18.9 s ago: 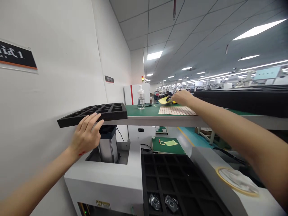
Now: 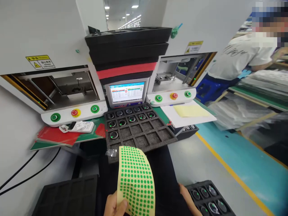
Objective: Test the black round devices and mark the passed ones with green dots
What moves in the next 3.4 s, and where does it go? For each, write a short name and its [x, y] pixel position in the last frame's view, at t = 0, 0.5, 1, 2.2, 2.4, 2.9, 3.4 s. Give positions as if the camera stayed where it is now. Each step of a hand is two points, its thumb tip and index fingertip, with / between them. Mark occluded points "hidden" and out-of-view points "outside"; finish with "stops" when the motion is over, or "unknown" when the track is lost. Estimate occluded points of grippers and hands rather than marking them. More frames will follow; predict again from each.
yellow sheet of green dot stickers: hidden hidden [130, 164] [123, 156] [124, 153] [126, 154] [126, 151]

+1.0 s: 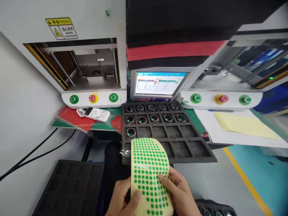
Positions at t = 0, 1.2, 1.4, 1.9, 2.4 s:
yellow sheet of green dot stickers: [150, 174] [145, 166] [147, 162] [149, 163] [149, 160]
left hand: [137, 187]/[138, 177] [148, 182]/[150, 184] [157, 183]/[161, 190] [155, 181]/[158, 201] [158, 183]/[154, 209]
right hand: [157, 173]/[151, 166] [170, 189]/[164, 189] [170, 188]/[165, 191] [170, 190]/[165, 193] [171, 206]/[160, 200]

